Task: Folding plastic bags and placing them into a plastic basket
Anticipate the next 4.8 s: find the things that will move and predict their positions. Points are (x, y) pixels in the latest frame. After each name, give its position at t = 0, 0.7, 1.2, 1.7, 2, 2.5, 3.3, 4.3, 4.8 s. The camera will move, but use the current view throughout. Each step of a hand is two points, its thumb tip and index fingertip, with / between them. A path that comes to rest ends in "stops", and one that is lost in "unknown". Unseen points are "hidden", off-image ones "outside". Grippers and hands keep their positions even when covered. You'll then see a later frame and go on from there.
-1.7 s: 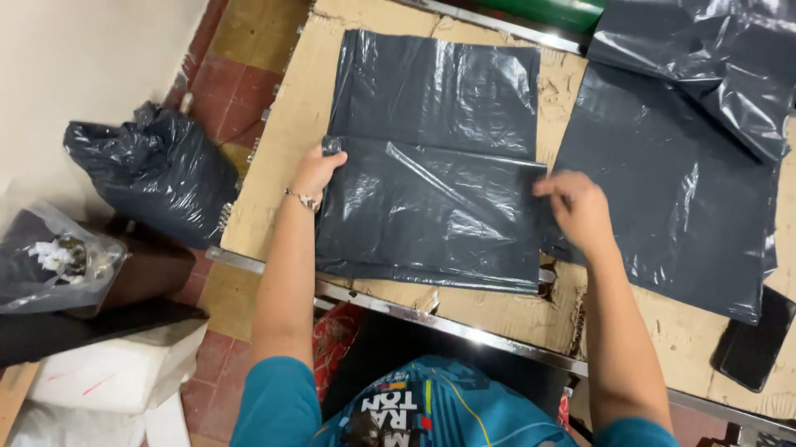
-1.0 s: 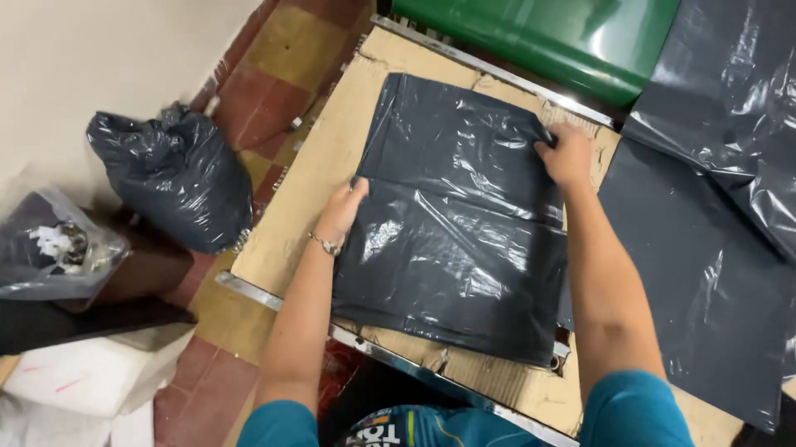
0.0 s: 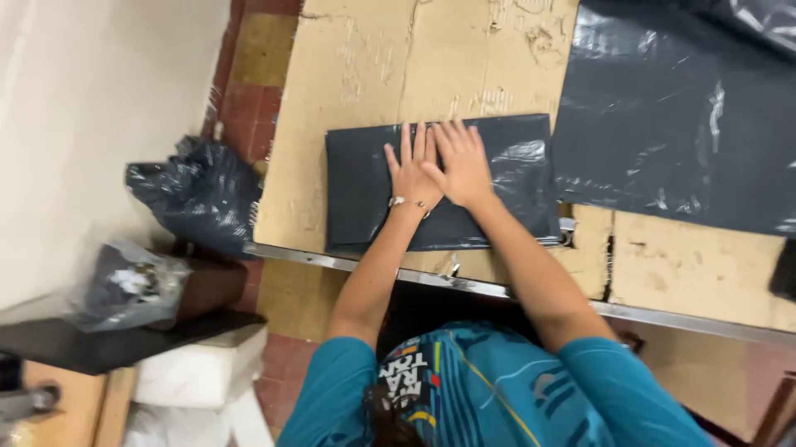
dark gray plastic bag bundle: (440, 184) (447, 191) (472, 192) (381, 178) stops
dark gray plastic bag bundle: (684, 106) (684, 106) (684, 106) (665, 103) (673, 103) (692, 80) (670, 276) (589, 135) (600, 140)
left hand: (438, 164)/(433, 131) (403, 274)/(383, 277) (410, 171)/(400, 175) (497, 171)/(489, 134) (601, 197)/(612, 171) (640, 229)/(633, 168) outside (524, 87)/(506, 81) (641, 181)/(647, 134)
right hand: (418, 164)/(434, 125) (414, 283)/(407, 247) (514, 227)/(491, 229) (759, 158)/outside (775, 150)/outside outside outside (765, 55)/(758, 58) (727, 73)/(775, 66)

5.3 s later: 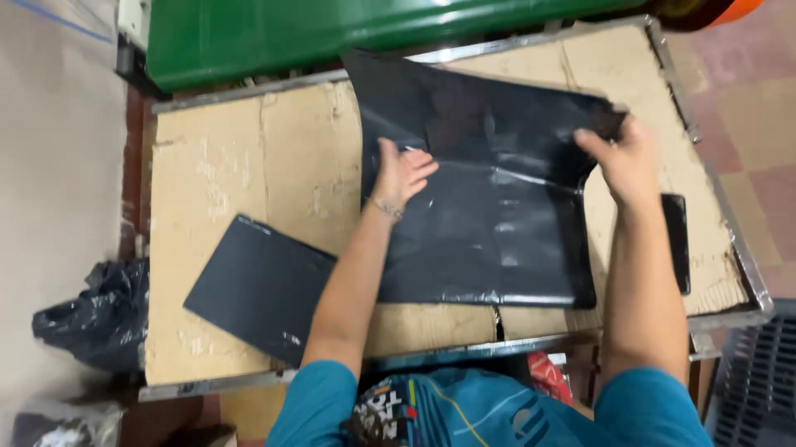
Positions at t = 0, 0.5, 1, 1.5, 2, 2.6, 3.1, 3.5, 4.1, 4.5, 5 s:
dark gray plastic bag bundle: (259, 286) (259, 286) (259, 286) (259, 286) (259, 286) (259, 286) (259, 286) (254, 293) (334, 346) outside outside
dark gray plastic bag bundle: (485, 192) (469, 239) (474, 243) (542, 246) (545, 269) (256, 283) (241, 295) (258, 283) (345, 340) outside outside
left hand: (378, 144)/(426, 152) (366, 185)/(350, 174) (431, 309)/(415, 313) (481, 188)/(478, 202) (513, 226)/(508, 212) (199, 266)/(169, 273) (241, 268)/(194, 238) (239, 251)/(207, 234) (338, 346)/(344, 324) (438, 365)/(436, 340) (413, 318)/(414, 307)
right hand: (579, 135)/(594, 125) (575, 283)/(562, 266) (458, 335)/(449, 284) (576, 310)/(556, 304) (569, 318)/(564, 312) (310, 307)/(316, 303) (267, 352)/(262, 327) (262, 378)/(243, 342) (367, 334)/(364, 303) outside outside

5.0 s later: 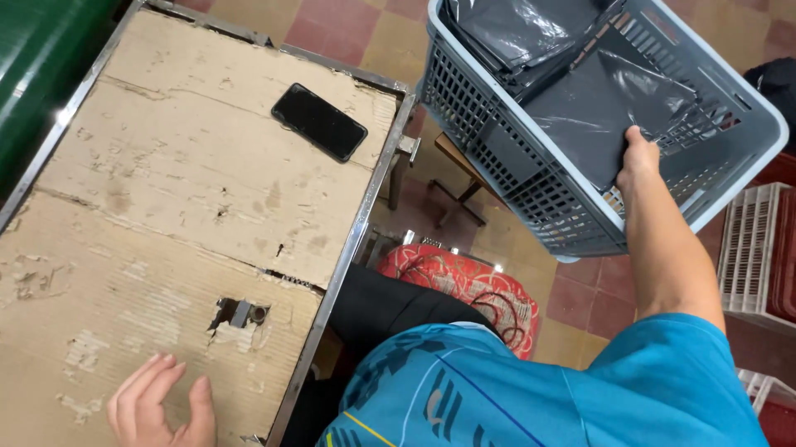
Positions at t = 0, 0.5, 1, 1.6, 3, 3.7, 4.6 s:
dark gray plastic bag bundle: (603, 114) (574, 120) hidden hidden hidden hidden hidden
dark gray plastic bag bundle: (603, 109) (573, 114) hidden hidden hidden hidden hidden
left hand: (194, 371)/(181, 366) (207, 364)/(197, 353) (59, 363)/(45, 362) outside outside outside outside
right hand: (632, 122)/(633, 132) (552, 144)/(579, 105) (197, 189)/(184, 173) (9, 148)/(13, 164) (146, 353)/(151, 343) (178, 324)/(170, 290) (86, 312)/(49, 298)

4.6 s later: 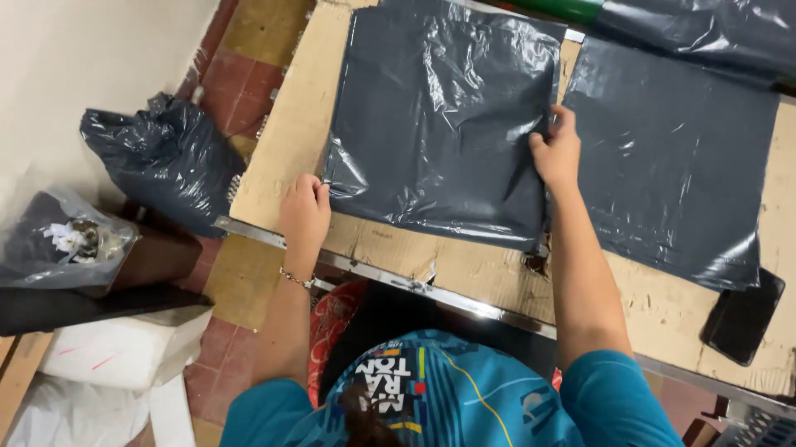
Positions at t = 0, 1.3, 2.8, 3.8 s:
dark gray plastic bag bundle: (442, 124) (441, 148) (437, 211) (419, 199)
left hand: (326, 187)/(318, 190) (451, 167)/(452, 132) (372, 271)/(366, 212) (383, 163)/(372, 161)
right hand: (537, 135)/(553, 110) (514, 78)/(546, 31) (481, 207)/(508, 177) (551, 265)/(536, 253)

